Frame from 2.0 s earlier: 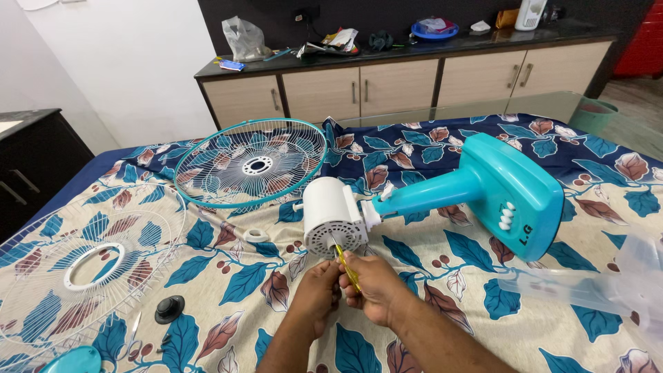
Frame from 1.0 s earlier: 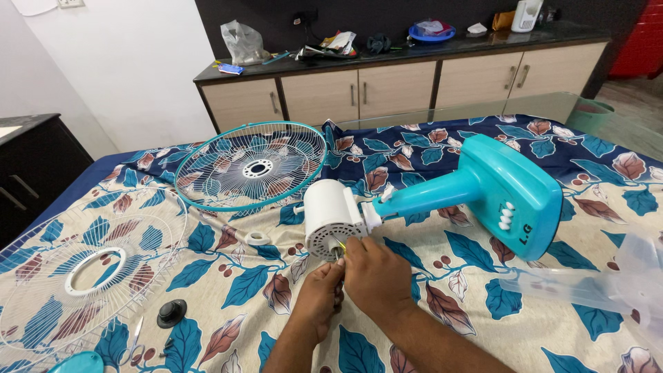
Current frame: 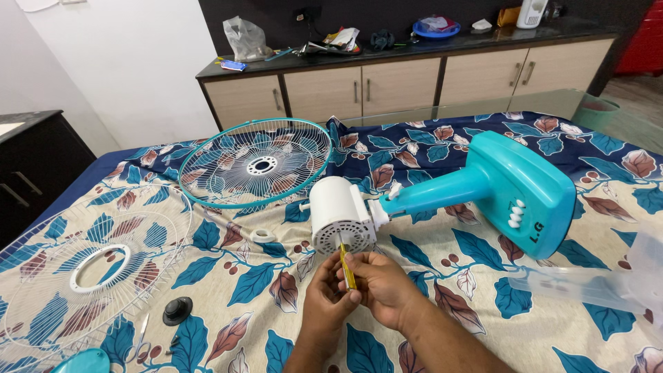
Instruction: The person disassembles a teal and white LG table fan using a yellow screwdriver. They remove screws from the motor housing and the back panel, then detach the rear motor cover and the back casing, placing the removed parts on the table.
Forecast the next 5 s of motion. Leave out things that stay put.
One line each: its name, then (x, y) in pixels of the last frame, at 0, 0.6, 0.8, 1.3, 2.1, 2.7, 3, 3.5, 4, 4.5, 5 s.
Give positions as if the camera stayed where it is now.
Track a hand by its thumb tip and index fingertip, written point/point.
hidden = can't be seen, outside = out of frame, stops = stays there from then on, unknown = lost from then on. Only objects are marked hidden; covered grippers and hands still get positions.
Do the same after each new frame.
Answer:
left hand: (358, 292)/(342, 253) (346, 284)/(333, 248) (321, 264)/(356, 264) (338, 269)/(354, 270) (334, 261)/(353, 266) (337, 254)/(351, 270) (346, 256)/(352, 268) (342, 253)/(356, 258) (339, 260)/(346, 255) (339, 260)/(351, 256) (340, 261)/(356, 261)
right hand: (352, 255)/(346, 262) (354, 270)/(337, 274) (350, 273)/(336, 276) (342, 271)/(336, 276) (340, 275)/(355, 276) (344, 274)/(361, 275) (347, 275)/(361, 272) (363, 274)/(347, 278) (360, 271)/(350, 278) (355, 271)/(345, 276) (348, 264)/(346, 272)

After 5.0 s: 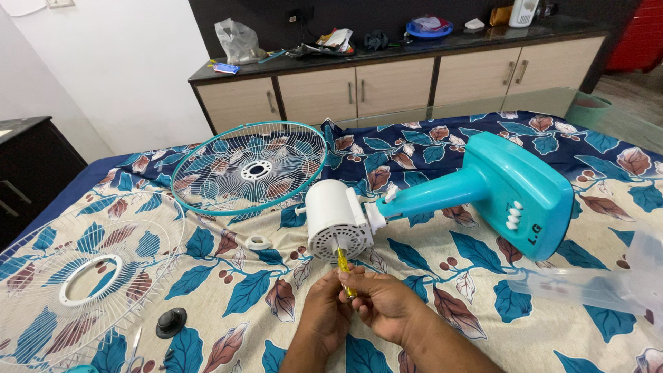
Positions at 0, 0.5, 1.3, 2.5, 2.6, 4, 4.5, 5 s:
left hand: (339, 270)/(356, 269) (331, 266)/(351, 273) (361, 292)/(360, 259) (361, 297)/(360, 258) (360, 296)/(356, 257) stops

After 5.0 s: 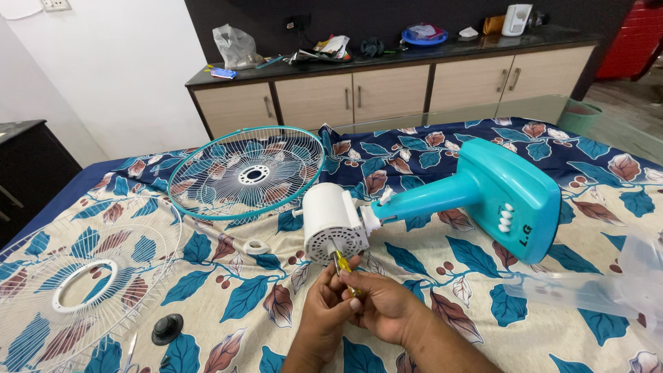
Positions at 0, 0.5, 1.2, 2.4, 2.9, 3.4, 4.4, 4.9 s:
yellow screwdriver: (345, 270) (345, 270) (345, 272) (345, 267) (341, 255) (354, 262) (380, 246) (382, 245)
left hand: (358, 302)/(353, 258) (360, 298)/(354, 257) (358, 298)/(354, 259) (336, 272)/(343, 274) (340, 269)/(343, 274) (343, 272)/(346, 275) (333, 241)/(330, 235) (337, 240)/(332, 238)
right hand: (349, 272)/(344, 281) (351, 271)/(345, 282) (353, 275)/(341, 284) (338, 272)/(354, 280) (345, 258)/(342, 279) (353, 267)/(362, 262) (381, 251)/(385, 252) (381, 250)/(386, 252)

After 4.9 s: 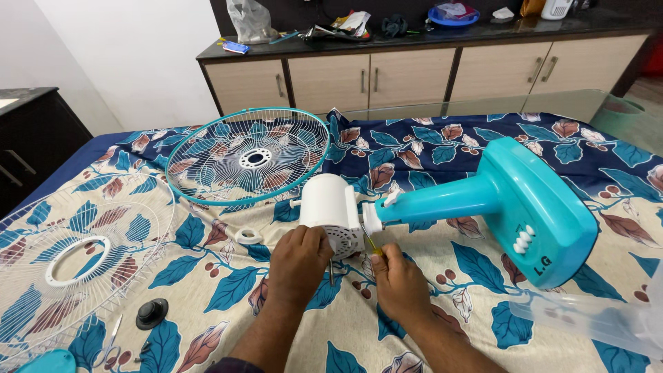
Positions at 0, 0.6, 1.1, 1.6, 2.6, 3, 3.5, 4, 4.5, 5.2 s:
yellow screwdriver: (376, 250) (377, 251) (373, 254) (381, 263) (200, 310) (189, 317) stops
left hand: (326, 241)/(321, 239) (323, 252)/(317, 248) (211, 312)/(205, 307) (146, 358)/(143, 352) outside outside (273, 287)/(259, 268) (339, 236)/(339, 217) (330, 242)/(337, 228) (308, 257)/(302, 248)
right hand: (374, 254)/(380, 256) (374, 256)/(379, 257) (371, 263)/(378, 264) (373, 273)/(383, 266) (188, 340)/(198, 303) (280, 284)/(285, 275) (353, 251)/(371, 222) (353, 257)/(375, 212) (353, 254)/(373, 215) (357, 252)/(381, 231)

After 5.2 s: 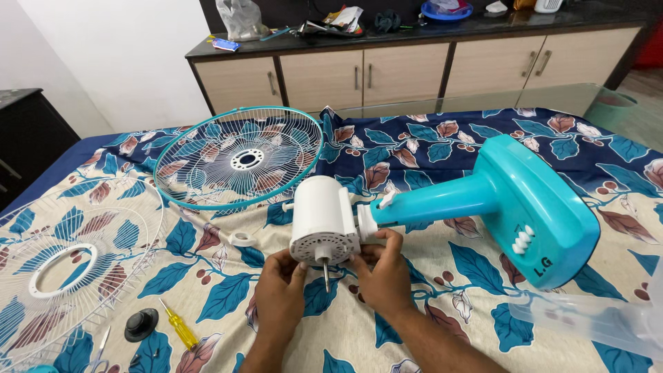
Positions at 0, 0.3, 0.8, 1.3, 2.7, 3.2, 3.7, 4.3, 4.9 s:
round white vented motor cover: (323, 248) (325, 248) (325, 247) (328, 251) (329, 256) (330, 261) (330, 264) (332, 266) (326, 255)
left hand: (303, 262)/(296, 253) (307, 260)/(301, 252) (304, 261)/(303, 263) (317, 266)/(306, 265) (319, 270)/(304, 271) (320, 260)/(295, 248) (323, 268)/(299, 262) (326, 281)/(299, 264) (326, 277)/(303, 271)
right hand: (352, 256)/(376, 234) (357, 251)/(375, 240) (359, 253)/(369, 246) (339, 260)/(340, 252) (342, 270)/(356, 268) (341, 271)/(357, 262) (339, 274)/(361, 269) (345, 271)/(362, 262) (351, 269)/(362, 256)

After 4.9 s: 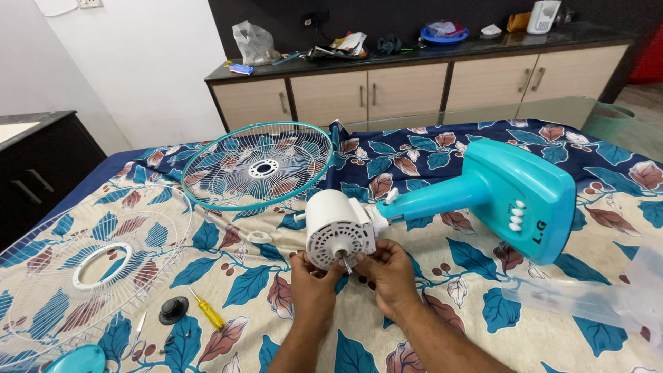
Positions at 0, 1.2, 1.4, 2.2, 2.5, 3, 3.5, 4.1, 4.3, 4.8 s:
round white vented motor cover: (339, 245) (343, 245) (344, 246) (352, 249) (351, 264) (357, 273) (367, 293) (337, 318) (295, 331) (130, 364)
left hand: (340, 263)/(319, 258) (344, 259)/(324, 254) (345, 260)/(327, 256) (338, 260)/(320, 254) (314, 257)/(317, 257) (322, 272)/(318, 256) (318, 264)/(315, 257) (286, 268)/(300, 272) (237, 308)/(275, 302) outside/(122, 370)
right hand: (361, 257)/(371, 246) (363, 255)/(372, 250) (363, 254)/(373, 242) (361, 258)/(363, 245) (387, 245)/(375, 252) (384, 239)/(366, 240) (393, 253)/(385, 260) (359, 267)/(353, 284) (317, 280)/(312, 300) (216, 336)/(213, 303)

